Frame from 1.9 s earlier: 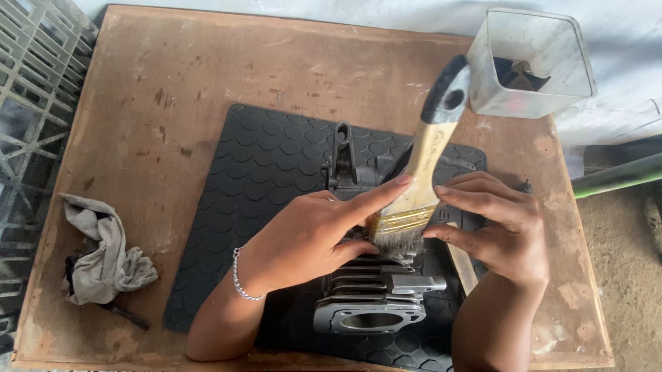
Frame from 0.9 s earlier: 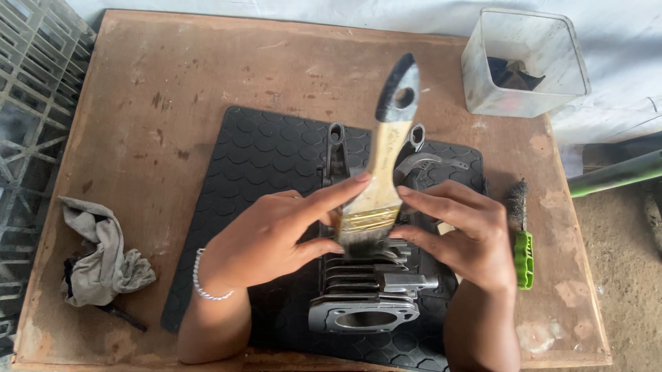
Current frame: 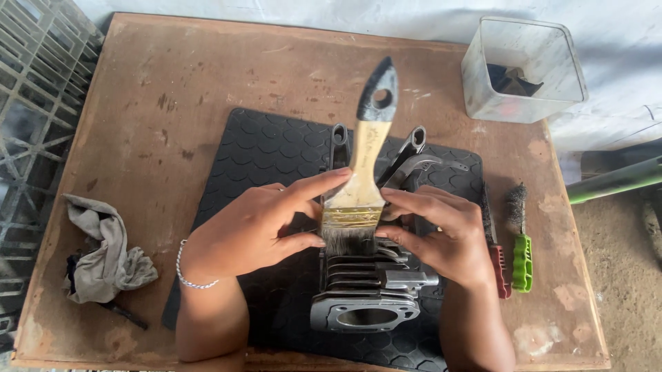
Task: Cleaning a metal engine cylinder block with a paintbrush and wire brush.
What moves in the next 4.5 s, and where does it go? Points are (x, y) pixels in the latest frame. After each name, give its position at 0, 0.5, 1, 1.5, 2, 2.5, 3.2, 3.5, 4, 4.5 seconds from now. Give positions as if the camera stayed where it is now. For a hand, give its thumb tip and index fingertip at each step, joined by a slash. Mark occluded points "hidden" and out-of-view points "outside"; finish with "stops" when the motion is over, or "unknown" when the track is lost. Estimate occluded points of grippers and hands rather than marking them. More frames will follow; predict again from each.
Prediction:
wooden-handled paintbrush: (363, 168) (421, 174) (405, 175) (378, 180) (379, 167) (377, 177) (396, 163) (419, 164) (366, 164) (352, 165)
left hand: (315, 252)/(339, 173) (362, 253)/(390, 182) (344, 255)/(375, 181) (331, 283)/(352, 183) (333, 254)/(352, 167) (332, 277)/(356, 172) (353, 245)/(370, 169) (366, 252)/(394, 174) (326, 251)/(348, 158) (317, 251)/(338, 161)
right hand: (377, 241)/(384, 192) (428, 241)/(439, 201) (413, 247)/(424, 205) (392, 263)/(399, 211) (393, 240)/(399, 192) (394, 256)/(401, 204) (408, 232)/(416, 186) (430, 236)/(438, 190) (386, 237)/(393, 193) (373, 235)/(378, 189)

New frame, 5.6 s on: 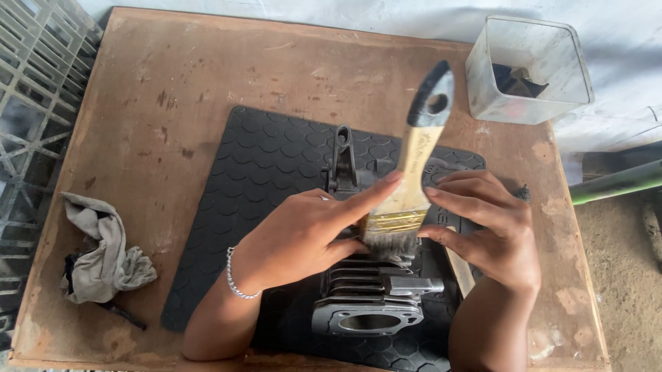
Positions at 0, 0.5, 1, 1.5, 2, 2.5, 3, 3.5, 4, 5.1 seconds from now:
wooden-handled paintbrush: (412, 170) (426, 179) (434, 182) (384, 174) (390, 171) (378, 172) (433, 177) (374, 173) (430, 178) (373, 172)
left hand: (355, 251)/(389, 176) (361, 256)/(401, 188) (381, 266)/(414, 192) (334, 264)/(366, 178) (341, 262)/(367, 175) (326, 267)/(355, 176) (383, 266)/(414, 184) (330, 264)/(359, 174) (380, 265)/(411, 183) (322, 261)/(355, 176)
right hand: (420, 243)/(431, 199) (434, 253)/(444, 208) (445, 251)/(453, 207) (394, 246)/(403, 204) (399, 246)/(409, 202) (389, 246)/(398, 200) (446, 253)/(456, 209) (388, 248)/(397, 200) (447, 254)/(455, 206) (385, 252)/(392, 203)

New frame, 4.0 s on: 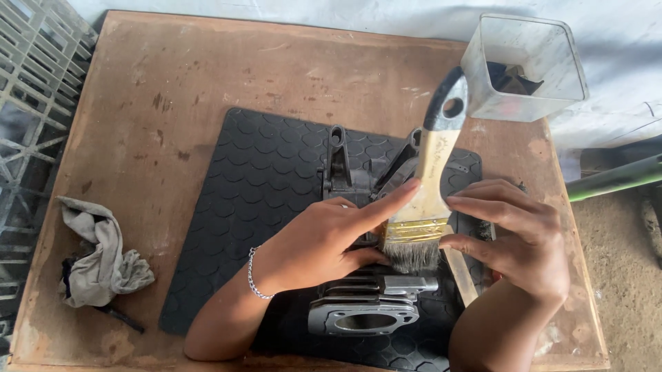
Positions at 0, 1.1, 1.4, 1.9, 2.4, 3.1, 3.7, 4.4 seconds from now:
wooden-handled paintbrush: (428, 179) (370, 173) (420, 178) (398, 178) (361, 181) (364, 182) (429, 176) (412, 179)
left hand: (378, 266)/(409, 184) (320, 263)/(352, 177) (356, 255)/(398, 191) (346, 266)/(380, 182) (317, 265)/(348, 175) (311, 268)/(350, 182) (372, 261)/(408, 185) (362, 262)/(399, 174)
right hand: (445, 255)/(453, 206) (383, 253)/(390, 204) (427, 250)/(435, 205) (408, 256)/(418, 209) (375, 255)/(385, 210) (374, 253)/(383, 210) (437, 253)/(446, 207) (426, 256)/(436, 211)

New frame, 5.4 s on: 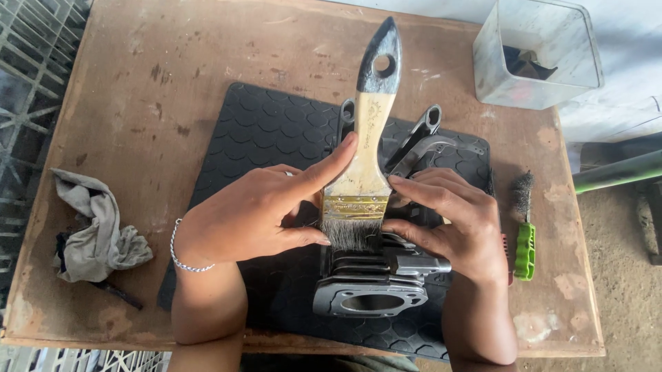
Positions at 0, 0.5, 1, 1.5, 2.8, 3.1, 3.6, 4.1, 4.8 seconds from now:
wooden-handled paintbrush: (364, 150) (414, 152) (431, 157) (420, 157) (422, 161) (414, 157) (402, 148) (402, 150) (409, 159)
left hand: (317, 250)/(349, 141) (357, 238)/(388, 157) (361, 250)/(402, 168) (363, 243)/(391, 164) (367, 237)/(394, 158) (377, 272)/(388, 156) (364, 288)/(377, 156) (354, 303)/(378, 155) (352, 235)/(379, 157)
right hand: (383, 233)/(395, 183) (421, 231)/(436, 185) (435, 245)/(450, 183) (423, 238)/(438, 184) (435, 251)/(441, 192) (451, 248)/(436, 185) (411, 310)/(429, 171) (419, 300)/(425, 175) (413, 232)/(431, 182)

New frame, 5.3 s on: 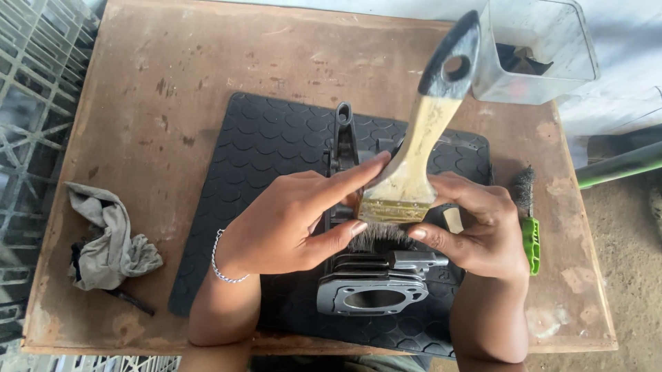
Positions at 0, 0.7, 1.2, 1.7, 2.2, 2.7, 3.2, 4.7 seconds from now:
wooden-handled paintbrush: (414, 153) (401, 148) (393, 165) (393, 152) (392, 167) (396, 155) (387, 175) (392, 150)
left hand: (356, 231)/(377, 157) (353, 210)/(375, 148) (347, 234)/(369, 169) (355, 225)/(368, 157) (354, 221)/(363, 161) (357, 228)/(368, 155) (351, 213)/(369, 150) (362, 217)/(365, 160)
right hand: (409, 239)/(415, 186) (402, 216)/(406, 173) (394, 234)/(403, 191) (402, 224)/(405, 189) (397, 221)/(402, 191) (407, 222)/(406, 191) (391, 213)/(401, 185) (389, 211)/(400, 188)

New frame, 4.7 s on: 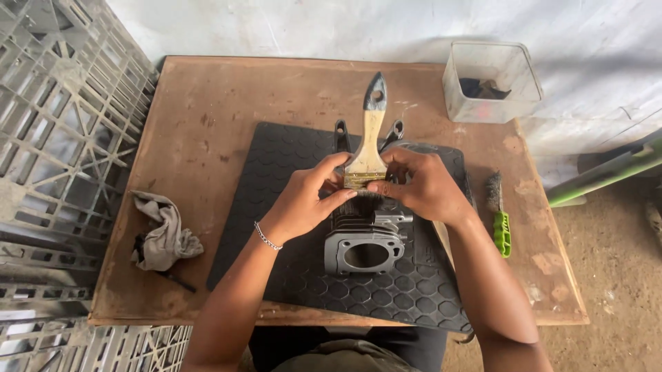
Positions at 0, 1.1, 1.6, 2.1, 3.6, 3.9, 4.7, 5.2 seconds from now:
wooden-handled paintbrush: (369, 145) (385, 156) (397, 153) (396, 153) (405, 154) (394, 153) (408, 154) (485, 134)
metal engine cylinder block: (365, 209) (365, 209) (365, 209) (365, 209) (365, 209) (365, 209) (367, 208) (370, 179)
left hand: (350, 194)/(350, 152) (360, 201)/(364, 162) (361, 192)/(363, 160) (352, 198)/(361, 163) (355, 256)/(327, 189) (357, 257)/(330, 193) (362, 242)/(371, 227) (356, 194)/(375, 174)
right hand: (369, 188)/(377, 172) (370, 196)/(378, 178) (372, 181)/(381, 172) (375, 184)/(380, 176) (383, 182)/(388, 180) (373, 180)/(378, 176) (388, 183)/(387, 174) (456, 144)/(459, 131)

